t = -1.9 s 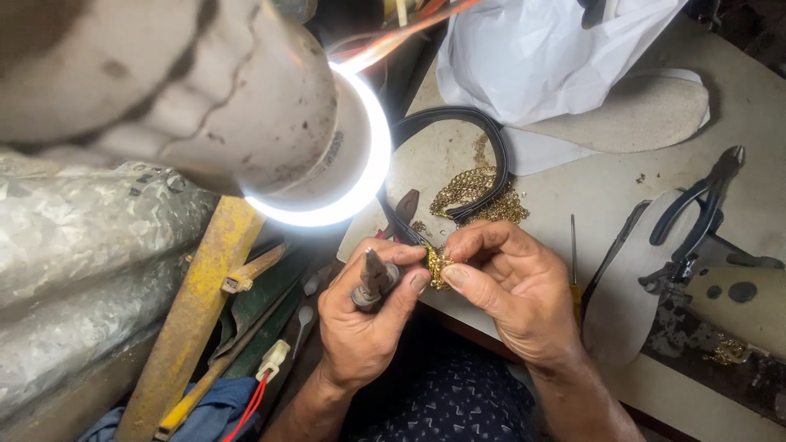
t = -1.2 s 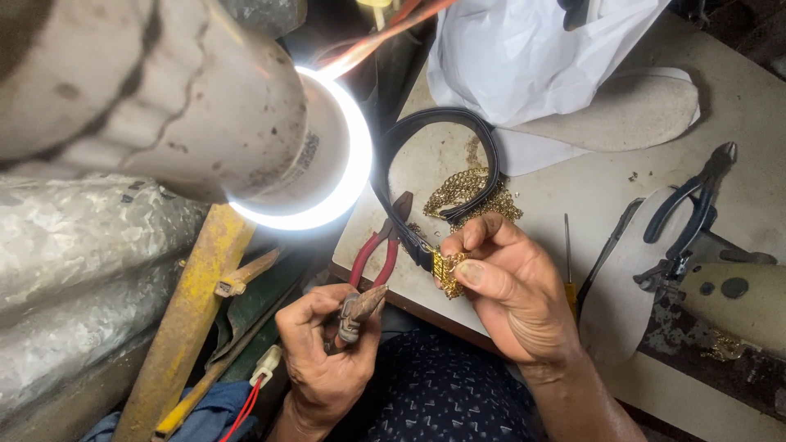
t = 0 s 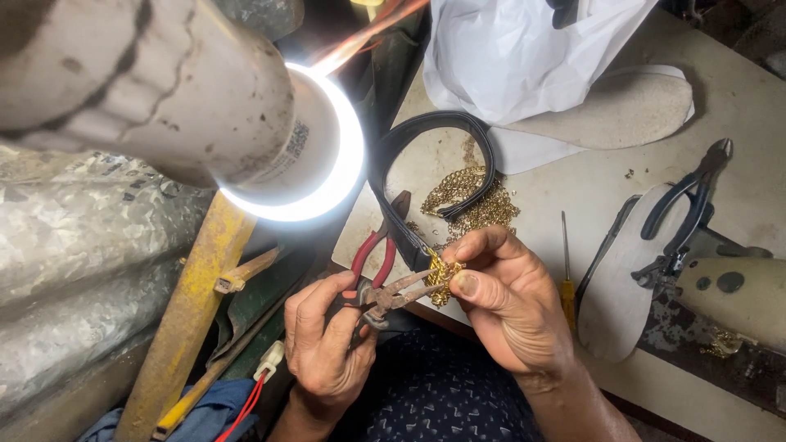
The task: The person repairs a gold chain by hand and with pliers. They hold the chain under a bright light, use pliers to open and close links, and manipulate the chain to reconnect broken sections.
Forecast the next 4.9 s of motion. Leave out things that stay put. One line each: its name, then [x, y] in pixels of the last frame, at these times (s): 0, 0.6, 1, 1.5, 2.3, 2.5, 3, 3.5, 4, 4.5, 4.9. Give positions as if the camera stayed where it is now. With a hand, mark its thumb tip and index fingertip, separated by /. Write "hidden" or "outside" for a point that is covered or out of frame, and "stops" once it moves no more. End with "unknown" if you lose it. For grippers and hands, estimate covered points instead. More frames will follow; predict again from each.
gold chain with black strap: [441, 277] [435, 278] [432, 281] [433, 281] [428, 277] [429, 276] [460, 270] [482, 284] [472, 274] [467, 264] [461, 263]
rusty needle-nose pliers: [379, 301] [378, 301] [377, 299] [382, 300] [375, 298] [377, 296] [340, 300] [357, 309] [403, 279] [405, 268] [402, 260]
left hand: [364, 309]/[360, 299] [364, 309]/[356, 300] [361, 307]/[350, 302] [370, 309]/[352, 295] [355, 308]/[339, 317] [353, 304]/[343, 314] [364, 310]/[332, 340] [384, 302]/[364, 280] [446, 279]/[417, 266] [446, 277]/[425, 257] [443, 271]/[412, 252]
right hand: [455, 284]/[465, 257] [449, 290]/[456, 251] [445, 290]/[442, 262] [448, 286]/[447, 259] [443, 283]/[439, 258] [444, 279]/[440, 254] [475, 275]/[476, 241] [489, 289]/[497, 255] [488, 277]/[497, 242] [476, 268]/[481, 246] [464, 265]/[470, 251]

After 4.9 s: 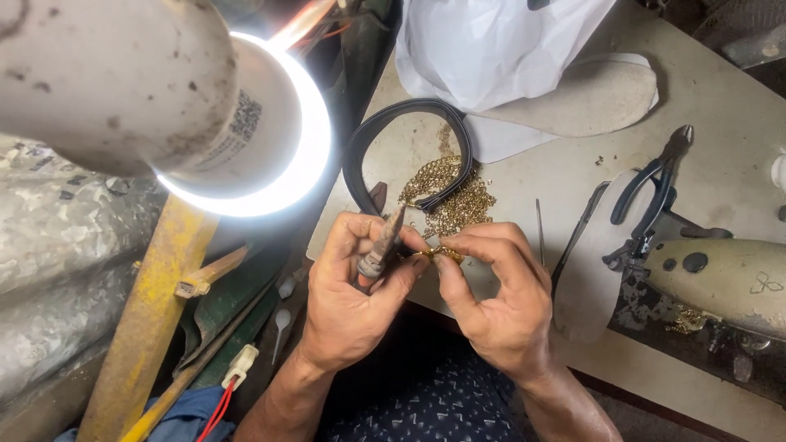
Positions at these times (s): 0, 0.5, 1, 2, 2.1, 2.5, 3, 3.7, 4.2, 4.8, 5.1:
gold chain with black strap: [440, 254] [436, 251] [433, 253] [427, 252] [427, 252] [428, 249] [430, 245] [427, 246] [429, 239] stops
rusty needle-nose pliers: [379, 253] [382, 251] [381, 244] [371, 236] [372, 233] [375, 235] [376, 226] [380, 232] [382, 244] [368, 231] [374, 224]
left hand: [421, 263]/[390, 244] [425, 258]/[398, 243] [417, 257]/[395, 242] [409, 251]/[394, 236] [411, 252]/[392, 236] [410, 254]/[387, 238] [410, 246]/[388, 228] [418, 254]/[391, 231] [414, 248]/[389, 234] [406, 247]/[381, 229] [414, 244]/[382, 224]
right hand: [443, 256]/[449, 241] [447, 258]/[440, 242] [450, 262]/[451, 247] [448, 257]/[447, 247] [447, 259]/[449, 249] [438, 255]/[452, 248] [449, 251]/[452, 229] [437, 253]/[452, 239] [434, 251]/[461, 228] [436, 250]/[430, 220] [443, 243]/[442, 233]

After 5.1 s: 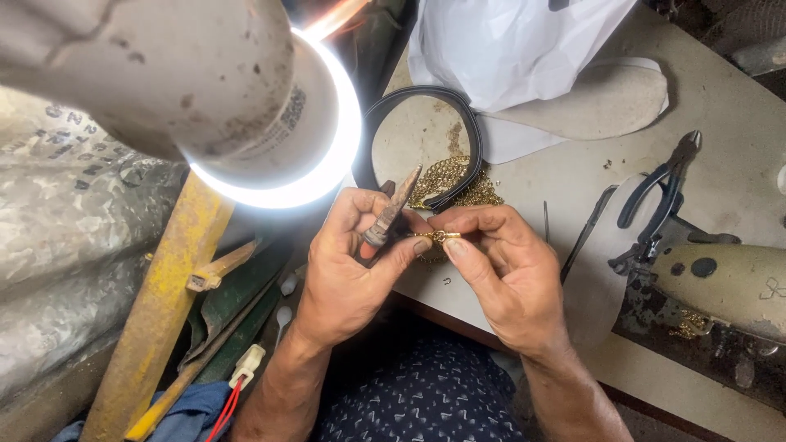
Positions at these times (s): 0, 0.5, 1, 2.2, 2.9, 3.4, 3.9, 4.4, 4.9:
rusty needle-nose pliers: [386, 222] [397, 224] [396, 221] [394, 222] [399, 234] [381, 231] stops
left hand: [425, 243]/[394, 222] [432, 242]/[408, 225] [426, 239]/[404, 222] [417, 237]/[401, 221] [408, 245]/[402, 224] [415, 240]/[397, 225] [409, 245]/[391, 223] [419, 251]/[392, 213] [420, 253]/[393, 220]
right hand: [455, 243]/[453, 232] [452, 247]/[462, 236] [456, 238]/[448, 212] [447, 246]/[455, 223] [449, 246]/[462, 224] [447, 244]/[449, 233] [438, 245]/[444, 234] [443, 248]/[440, 240] [447, 252]/[444, 253]

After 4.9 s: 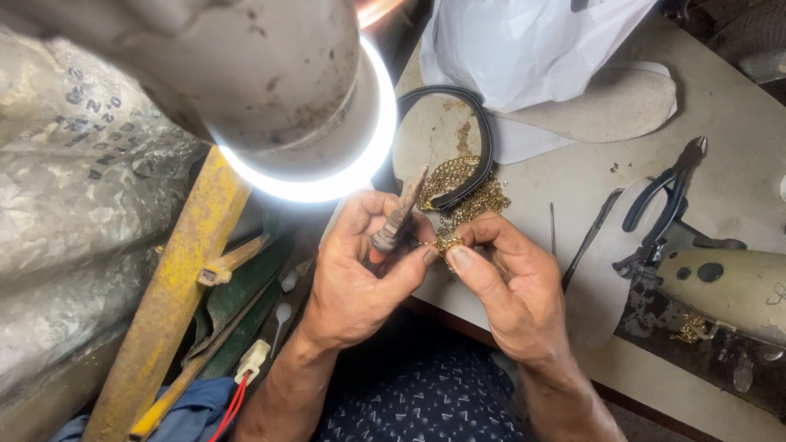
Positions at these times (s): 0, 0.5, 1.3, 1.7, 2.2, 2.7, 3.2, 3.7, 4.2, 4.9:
gold chain with black strap: [446, 247] [441, 252] [441, 247] [430, 228] [407, 220] [405, 222] [411, 226] [409, 231] [476, 203] [469, 227]
rusty needle-nose pliers: [394, 226] [380, 217] [371, 206] [343, 287] [352, 289] [372, 294] [376, 297] [380, 298] [368, 286] [410, 298]
left hand: [431, 253]/[406, 219] [424, 251]/[411, 189] [403, 230]/[385, 184] [367, 315]/[329, 296] [369, 320]/[378, 334] [378, 335]/[395, 352] [379, 336]/[394, 354] [385, 331]/[381, 361] [381, 306]/[355, 333] [494, 305]/[477, 300]
right hand: [458, 252]/[455, 253] [456, 254]/[449, 243] [463, 245]/[452, 230] [454, 232]/[440, 213] [429, 223]/[417, 217] [422, 233]/[421, 227] [428, 238]/[424, 234] [431, 245]/[427, 241] [502, 214]/[504, 193] [490, 236]/[486, 227]

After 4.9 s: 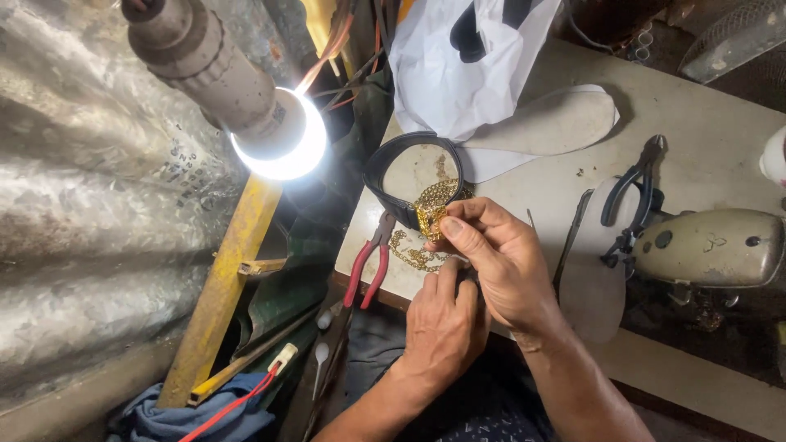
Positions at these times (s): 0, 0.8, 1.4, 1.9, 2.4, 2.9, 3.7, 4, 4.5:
gold chain with black strap: [431, 220] [397, 220] [383, 219] [391, 224] [397, 228] [399, 232] [403, 235] [404, 238] [405, 241]
rusty needle-nose pliers: [404, 284] [442, 287] stops
left hand: [480, 295]/[465, 292] [389, 226]/[401, 215] [379, 228]/[384, 220] [391, 229]/[394, 218] [388, 236]/[392, 225] [385, 232]/[391, 225] [388, 230]/[399, 224] [389, 232]/[398, 230] [387, 235]/[399, 235]
right hand: [448, 225]/[445, 218] [412, 213]/[407, 221] [395, 208]/[397, 217] [412, 214]/[402, 217] [417, 216]/[409, 221] [417, 220]/[409, 225] [414, 233]/[408, 219] [417, 232]/[416, 227] [422, 229]/[421, 243]

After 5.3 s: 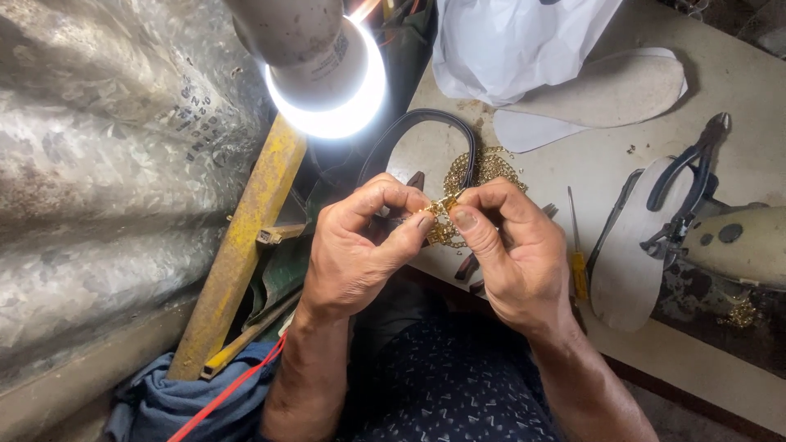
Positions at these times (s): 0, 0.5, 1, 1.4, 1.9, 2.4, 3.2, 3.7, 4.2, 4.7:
right hand: [465, 204]/[456, 212] [457, 214]/[448, 211] [469, 210]/[460, 207] [466, 221]/[462, 222] [466, 214]/[461, 228] [460, 214]/[458, 225] [463, 217]/[454, 221] [463, 213]/[454, 229] [460, 214]/[454, 218] [454, 219]/[453, 226]

